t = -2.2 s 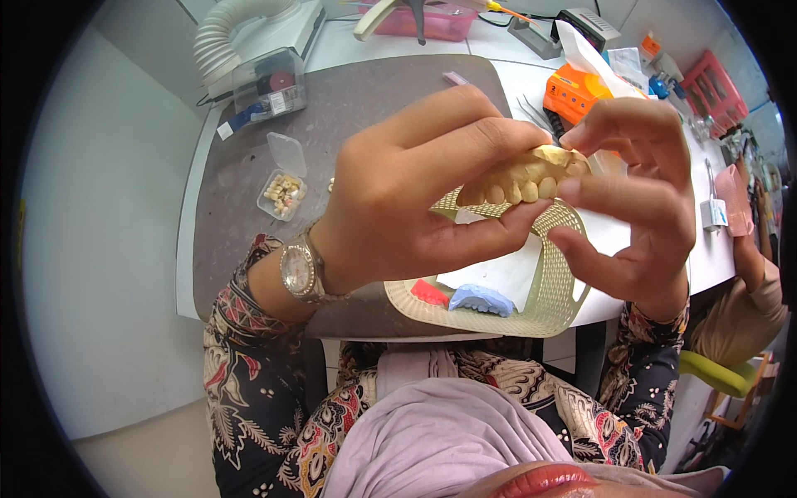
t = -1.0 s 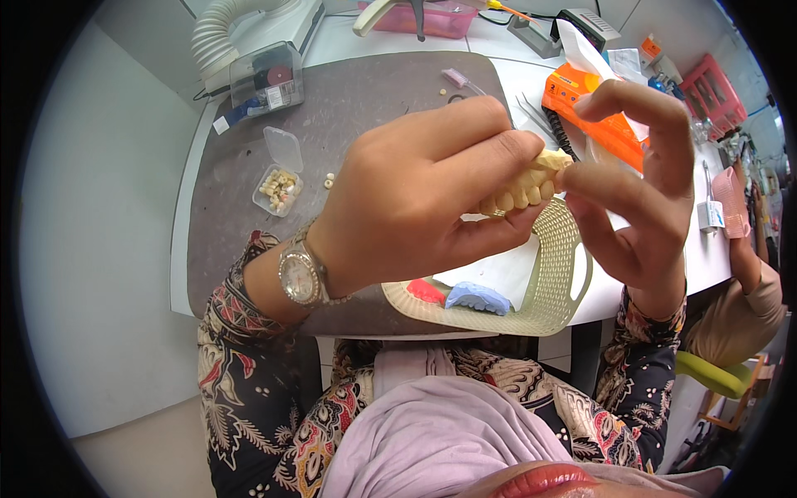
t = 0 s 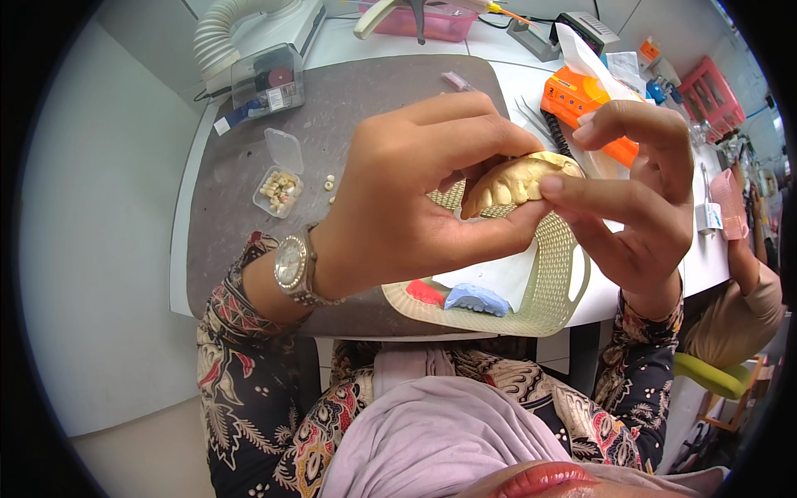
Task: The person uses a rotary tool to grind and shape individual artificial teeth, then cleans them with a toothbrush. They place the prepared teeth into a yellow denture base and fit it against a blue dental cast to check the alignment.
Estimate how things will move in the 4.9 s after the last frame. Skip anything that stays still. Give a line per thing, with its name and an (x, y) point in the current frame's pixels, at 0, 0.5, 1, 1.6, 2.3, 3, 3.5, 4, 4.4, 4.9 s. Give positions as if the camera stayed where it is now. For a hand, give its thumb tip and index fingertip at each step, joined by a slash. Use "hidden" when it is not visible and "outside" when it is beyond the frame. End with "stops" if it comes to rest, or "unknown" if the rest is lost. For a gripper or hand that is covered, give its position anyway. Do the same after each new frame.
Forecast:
yellow dental cast: (521, 182) (516, 184) (550, 186) (520, 255) (531, 277) (528, 279) (525, 279) (519, 282) stops
ivory artificial tooth crown: hidden (559, 191) hidden hidden (545, 270) stops
left hand: (515, 202)/(531, 152) (511, 201)/(527, 159) (540, 200)/(539, 181) (494, 298)/(519, 220) (498, 308)/(532, 249) (501, 310)/(537, 252) (498, 312)/(535, 252) (502, 311)/(533, 253) (501, 307)/(532, 254) (499, 303)/(527, 253)
right hand: (562, 208)/(565, 190) (584, 193)/(565, 168) (572, 209)/(582, 146) (538, 268)/(554, 225) (541, 308)/(567, 254) (541, 309)/(556, 265) (537, 302)/(559, 251) (536, 305)/(550, 266) (536, 310)/(551, 263) (532, 309)/(554, 257)

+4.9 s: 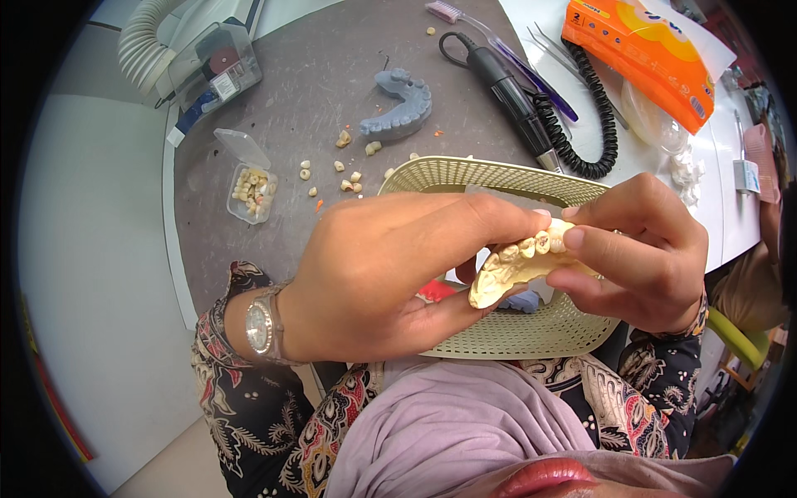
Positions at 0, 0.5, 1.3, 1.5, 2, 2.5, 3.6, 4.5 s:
yellow dental cast: (526, 259) (532, 261) (470, 106) (487, 125) (495, 151) (486, 149) (506, 158) (448, 128)
blue dental cast: (516, 301) (516, 301) (473, 273) (488, 277) (547, 352) (730, 279) (712, 148) (559, 86)
ivory artificial tooth crown: (557, 243) (555, 244) (509, 130) (490, 95) (498, 120) (499, 116) (511, 113) hidden
left hand: (504, 287)/(534, 224) (506, 289)/(541, 213) (469, 145)/(478, 74) (479, 166)/(497, 84) (481, 201)/(495, 111) (480, 198)/(501, 119) (417, 89)/(513, 103) (476, 222)/(470, 69)
right hand: (547, 291)/(572, 230) (550, 295)/(602, 218) (519, 265)/(491, 243) (523, 268)/(490, 244) (569, 333)/(545, 308) unknown

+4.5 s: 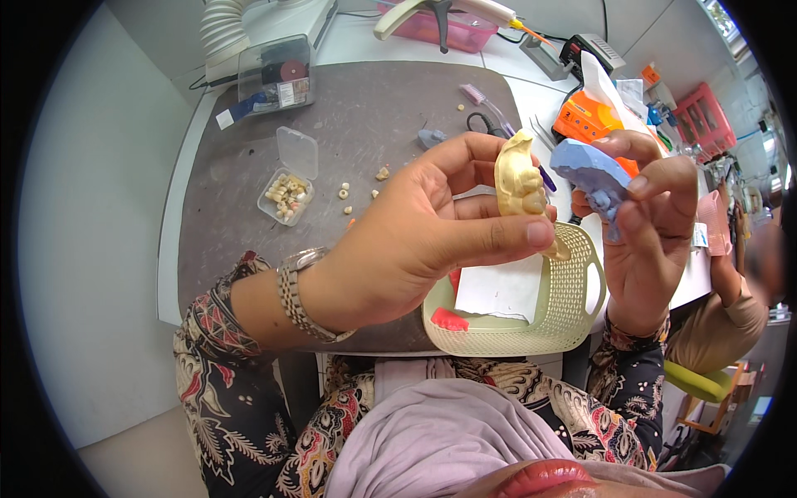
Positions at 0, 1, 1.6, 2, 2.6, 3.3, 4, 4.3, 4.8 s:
yellow dental cast: (522, 187) (510, 187) (500, 196) (492, 194) (487, 198) (495, 209) stops
blue dental cast: (593, 178) (557, 180) (557, 178) (547, 175) (544, 177) (556, 189) (538, 181) (542, 175) (546, 178)
ivory artificial tooth crown: hidden (531, 201) (510, 193) (494, 183) (490, 191) (507, 207) (497, 200) stops
left hand: (541, 233)/(530, 157) (537, 240)/(512, 147) (542, 220)/(507, 162) (528, 212)/(498, 139) (525, 223)/(494, 147) (535, 240)/(511, 142) (530, 229)/(504, 134) (533, 226)/(505, 133) (531, 229)/(502, 127)
right hand: (638, 212)/(636, 179) (604, 229)/(594, 177) (591, 211)/(592, 176) (567, 228)/(575, 173) (559, 244)/(577, 171) (580, 240)/(595, 201) (531, 258)/(581, 177) (548, 254)/(582, 168) (577, 224)/(578, 176)

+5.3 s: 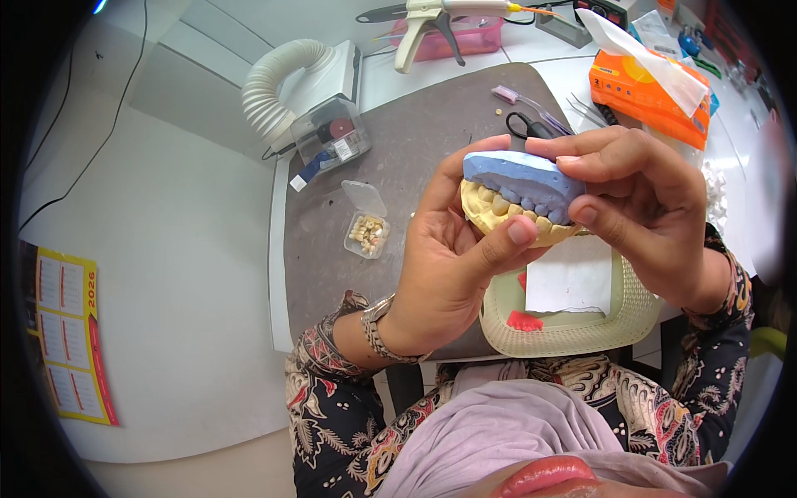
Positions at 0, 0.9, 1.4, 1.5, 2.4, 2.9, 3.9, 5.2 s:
yellow dental cast: (503, 213) (502, 215) (502, 216) (503, 216) (521, 201) (512, 219) (518, 212) (527, 203)
blue dental cast: (524, 183) (526, 186) (521, 185) (523, 185) (538, 166) (547, 201) (559, 217) (564, 216)
ivory artificial tooth crown: (501, 205) (499, 207) (497, 208) (498, 208) (513, 182) (526, 204) (542, 208) (549, 197)
left hand: (533, 220)/(499, 142) (521, 220)/(495, 141) (524, 218)/(495, 138) (525, 218)/(498, 141) (537, 224)/(492, 125) (523, 253)/(489, 127) (532, 235)/(505, 130) (518, 210)/(531, 148)
right hand: (583, 216)/(570, 172) (586, 237)/(568, 167) (556, 252)/(551, 172) (554, 253)/(551, 166) (573, 244)/(569, 141) (577, 223)/(561, 160) (565, 260)/(545, 157) (562, 254)/(546, 137)

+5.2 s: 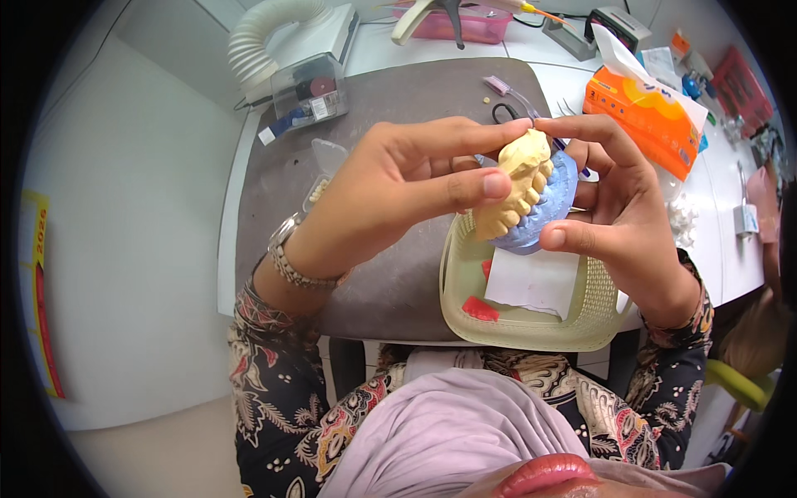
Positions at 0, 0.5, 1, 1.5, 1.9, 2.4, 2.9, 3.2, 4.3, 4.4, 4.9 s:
yellow dental cast: (514, 184) (518, 178) (528, 175) (536, 170) (541, 174) (525, 158) (525, 162) (529, 166) (559, 235) (558, 234) (559, 225)
blue dental cast: (548, 205) (542, 202) (553, 208) (557, 197) (552, 204) (532, 196) (529, 198) (532, 201) (549, 253) (546, 252) (530, 237)
ivory artificial tooth crown: (538, 182) (545, 183) (552, 184) (562, 172) (560, 174) (546, 165) (547, 169) (550, 175) hidden hidden (560, 222)
left hand: (506, 187)/(526, 132) (505, 165)/(520, 135) (522, 189)/(537, 131) (527, 237)/(551, 135) (527, 228)/(555, 135) (500, 221)/(528, 117) (505, 218)/(544, 130) (509, 224)/(547, 133) (519, 278)/(542, 220) (519, 278)/(542, 218) (515, 327)/(535, 202)
right hand: (543, 242)/(541, 126) (548, 211)/(539, 123) (546, 243)/(567, 115) (552, 231)/(580, 109) (548, 233)/(579, 111) (554, 238)/(564, 119) (547, 220)/(557, 130) (550, 227)/(564, 138) (573, 280)/(563, 233) (574, 280)/(565, 235) (568, 244)/(560, 216)

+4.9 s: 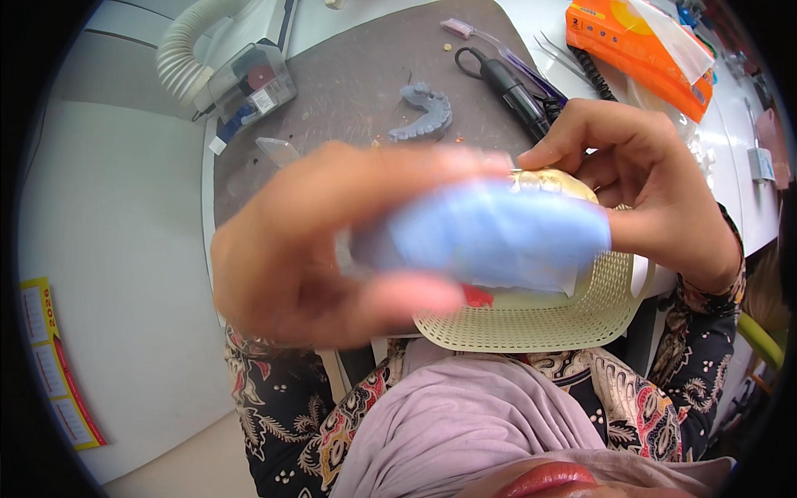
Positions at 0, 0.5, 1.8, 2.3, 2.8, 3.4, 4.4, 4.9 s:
yellow dental cast: (548, 186) (517, 177) (517, 196) (521, 200) (524, 248) (529, 275) (505, 266) (505, 266)
blue dental cast: (486, 235) hidden (441, 283) stops
ivory artificial tooth crown: (549, 182) (525, 155) (520, 187) (514, 203) (521, 197) (527, 200) (525, 207) hidden
left hand: (472, 371)/(491, 175) (470, 307)/(488, 282) (480, 208)/(500, 159) (481, 223)/(496, 176) (486, 216)/(506, 176) (500, 226)/(510, 182) (500, 236)/(507, 190) (502, 244)/(509, 199)
right hand: (563, 211)/(549, 172) (554, 180)/(531, 143) (548, 208)/(540, 153) (545, 222)/(550, 173) (554, 247)/(545, 220) (579, 260)/(560, 242) (543, 221)/(541, 182) (545, 234)/(526, 206)

